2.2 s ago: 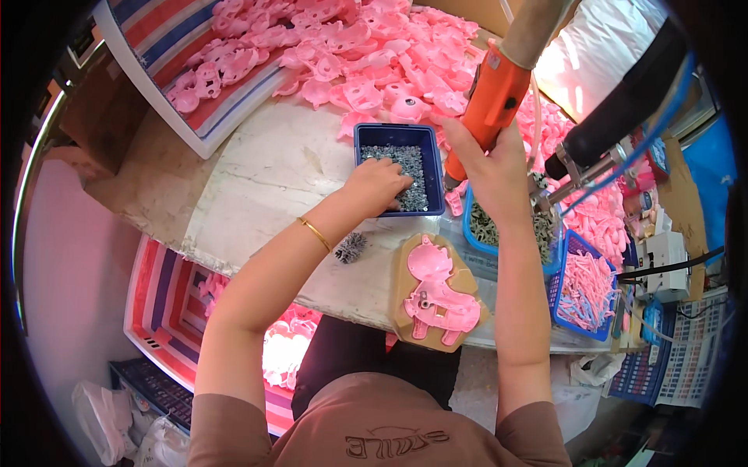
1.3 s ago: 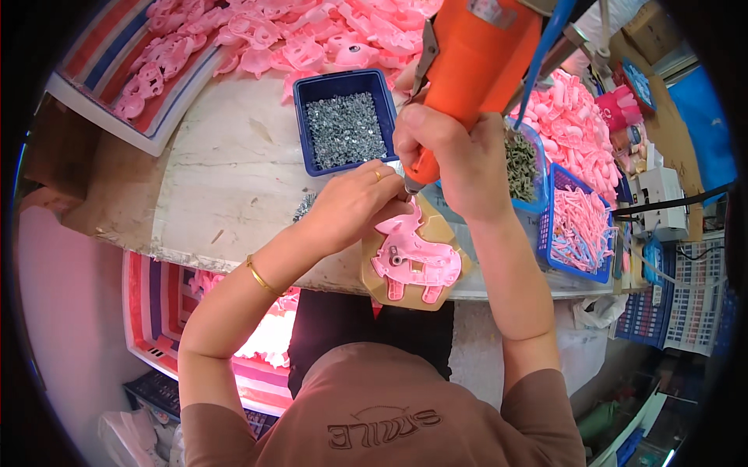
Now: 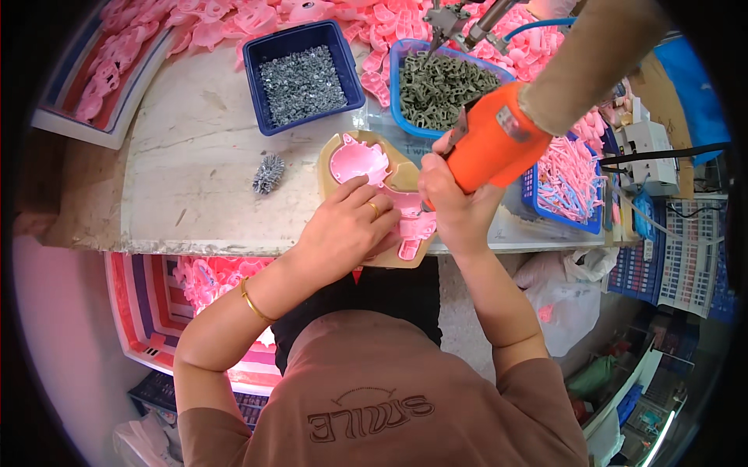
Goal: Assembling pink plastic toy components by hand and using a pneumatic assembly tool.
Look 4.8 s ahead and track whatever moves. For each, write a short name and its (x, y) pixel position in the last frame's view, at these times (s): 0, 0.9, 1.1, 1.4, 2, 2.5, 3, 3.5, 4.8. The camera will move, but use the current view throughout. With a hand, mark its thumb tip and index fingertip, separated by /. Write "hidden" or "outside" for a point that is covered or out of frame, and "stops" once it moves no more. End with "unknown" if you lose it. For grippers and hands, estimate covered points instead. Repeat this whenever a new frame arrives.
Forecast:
orange electric screwdriver: (491, 142) (202, 11) (202, 11) (202, 11) (202, 11) (202, 11) outside (470, 3) (496, 47)
black pneumatic tool: (473, 18) outside (497, 33) (498, 104) (532, 73) outside stops
pink toy body shell: (388, 198) (388, 200) (386, 200) (387, 203) (386, 199) (278, 325) hidden hidden hidden
left hand: (393, 237)/(393, 215) (380, 247)/(388, 215) (383, 251)/(393, 215) (381, 250)/(388, 216) (377, 248)/(377, 219) (260, 350)/(256, 333) (206, 182)/(203, 149) (346, 39)/outside outside

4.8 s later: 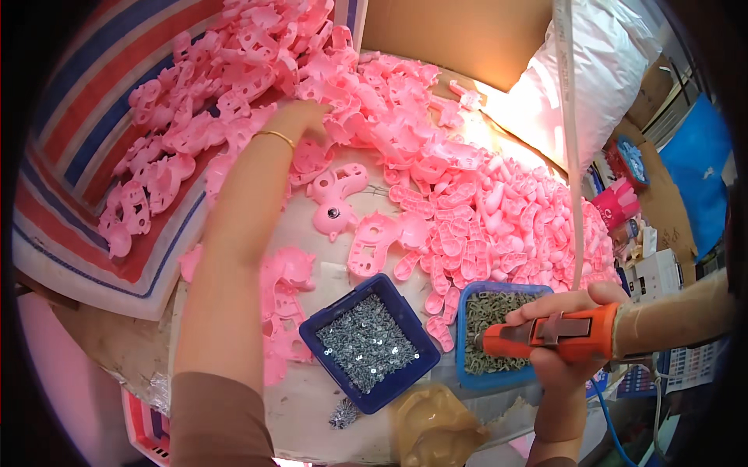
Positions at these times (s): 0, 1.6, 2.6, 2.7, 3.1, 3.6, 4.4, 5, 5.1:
orange electric screwdriver: (559, 334) (553, 344) (578, 329) (575, 332) (563, 348) (555, 355) (563, 332) (527, 367) (527, 367)
pink toy body shell: hidden hidden hidden hidden (386, 189) (368, 316) (363, 322) stops
pink toy body shell: hidden hidden hidden hidden hidden (371, 238) (368, 239) (295, 436) (289, 414)
bunch of pink toy shells: (327, 114) (365, 178) hidden hidden hidden hidden hidden hidden hidden
left hand: (322, 145)/(334, 109) (332, 215)/(368, 177) (353, 132)/(365, 133) (349, 139)/(362, 139) (324, 205)/(373, 226) (364, 278)/(406, 210) (359, 267)/(391, 191) (283, 466)/(279, 465) (282, 456)/(221, 431)
right hand: (534, 341)/(539, 292) (514, 370)/(517, 311) (596, 379)/(561, 309) (607, 362)/(559, 304) (535, 366)/(559, 304) (528, 368)/(568, 298) (522, 359)/(545, 289) (314, 416)/(290, 400) (301, 406)/(276, 391)

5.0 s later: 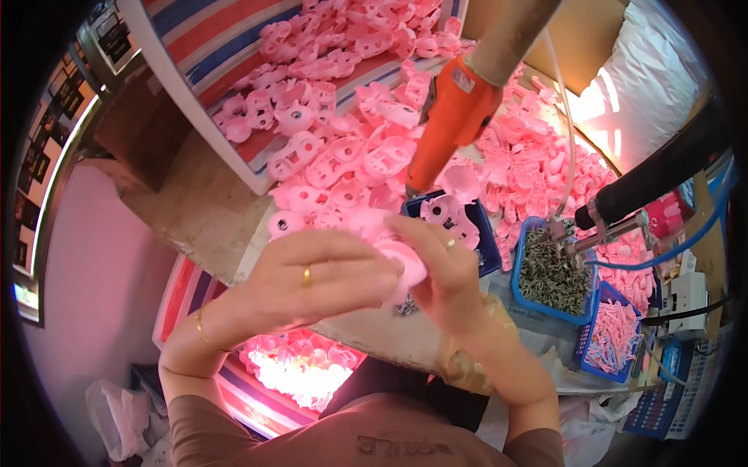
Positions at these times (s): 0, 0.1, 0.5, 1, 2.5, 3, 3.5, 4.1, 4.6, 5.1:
bunch of pink toy shells: hidden hidden hidden hidden (326, 74) (356, 76) (371, 127) (379, 128) stops
bunch of pink toy shells: hidden hidden hidden hidden hidden hidden (237, 109) (245, 103) (257, 100) (316, 101)
left hand: (366, 291)/(385, 252) (369, 282)/(347, 214) (391, 303)/(372, 235) (370, 273)/(380, 250) (329, 105)/(328, 68) (327, 102)/(335, 83) (376, 190)/(397, 150) (285, 91)/(281, 67) (279, 108)/(276, 86) (316, 102)/(319, 92)
right hand: (401, 264)/(400, 222) (392, 255)/(387, 220) (399, 249)/(388, 223) (404, 256)/(394, 232) (512, 286)/(513, 270) (506, 284)/(502, 277) (487, 298)/(482, 291) (534, 292)/(535, 280) (547, 307)/(549, 294) (526, 315)/(522, 309)

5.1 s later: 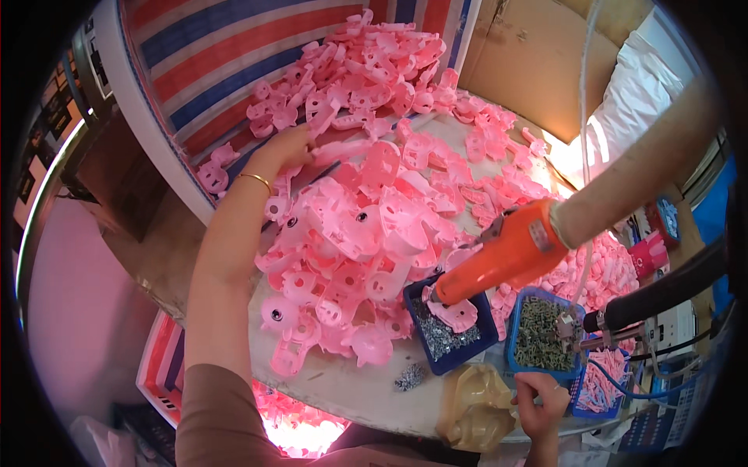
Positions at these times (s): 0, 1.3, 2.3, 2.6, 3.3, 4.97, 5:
bunch of pink toy shells: hidden (364, 86) (370, 74) (372, 100) (360, 128) (342, 320) (331, 305)
left hand: (310, 160)/(312, 148) (345, 155)/(343, 127) (391, 60)/(382, 59) (353, 89)/(350, 94) (325, 100)/(329, 99) (297, 345)/(314, 327) (284, 332)/(301, 314)
right hand: (523, 383)/(520, 379) (533, 385)/(547, 365) (527, 368)/(530, 360) (522, 384)/(526, 376) (521, 375)/(521, 368) (525, 416)/(524, 411) (526, 417)/(525, 412)

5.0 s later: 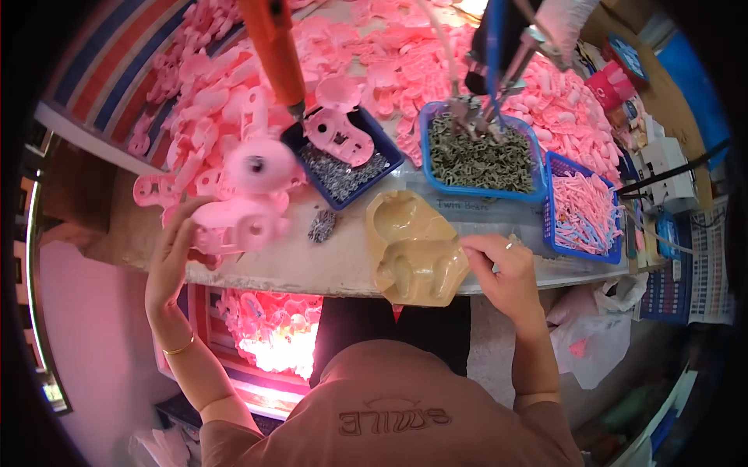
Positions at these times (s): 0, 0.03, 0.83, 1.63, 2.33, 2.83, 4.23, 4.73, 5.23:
pink toy body shell: hidden hidden hidden hidden hidden hidden (182, 127) (333, 230) (411, 244)
small pink toy leg piece: hidden hidden (147, 192) (423, 205) (422, 216) (437, 264) (401, 272) hidden hidden
small pink toy leg piece: hidden hidden hidden hidden (505, 45) (485, 152) hidden hidden hidden
left hand: (185, 223)/(202, 205) (179, 219)/(195, 202) (184, 192)/(163, 179) (418, 236)/(430, 212) (418, 257)/(427, 228) (437, 301)/(448, 274) (143, 120)/(148, 113) (282, 218)/(286, 195) (373, 252)/(373, 225)
right hand: (473, 249)/(467, 241) (476, 250)/(470, 242) (554, 126)/(563, 115) (478, 73)/(475, 64) (493, 43)/(494, 36) (500, 156)/(483, 142) (410, 285)/(409, 280) (372, 279)/(376, 242) (421, 288)/(413, 262)

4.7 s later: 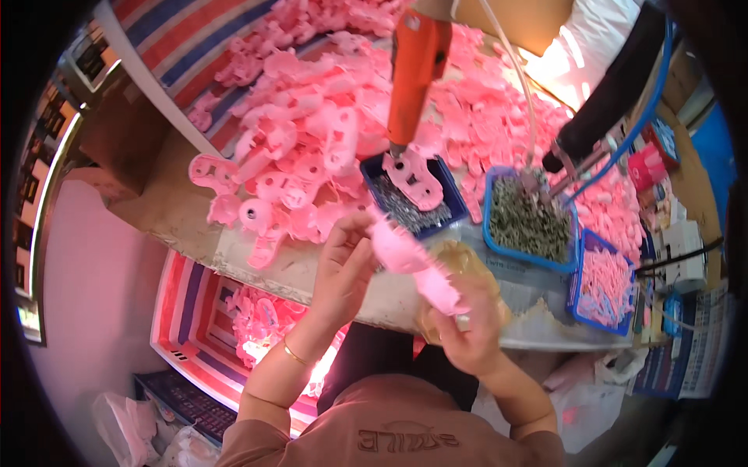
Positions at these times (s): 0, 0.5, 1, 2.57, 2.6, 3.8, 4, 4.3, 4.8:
pink toy body shell: (415, 264) (462, 289) (460, 296) (458, 303) stops
small gray-green clip: hidden hidden hidden (500, 281) (501, 283) (484, 290) (482, 290) (479, 288) (473, 307)
thin pink lever with ring: hidden hidden hidden hidden hidden (513, 292) (500, 290) (495, 290) (485, 307)
left hand: (363, 240)/(368, 219) (430, 290)/(436, 266) (447, 326)/(466, 284) (499, 274)/(502, 266) (500, 275)/(501, 270) (481, 276)/(478, 280) (481, 276)/(478, 280) (479, 274)/(475, 278) (478, 289)/(472, 296)
right hand: (432, 314)/(448, 283) (459, 331)/(460, 306) (481, 330)/(493, 296) (507, 275)/(490, 277) (509, 277)/(492, 280) (529, 297)/(533, 289) (510, 298)/(515, 293) (504, 304)/(507, 303) (486, 316)/(487, 304)

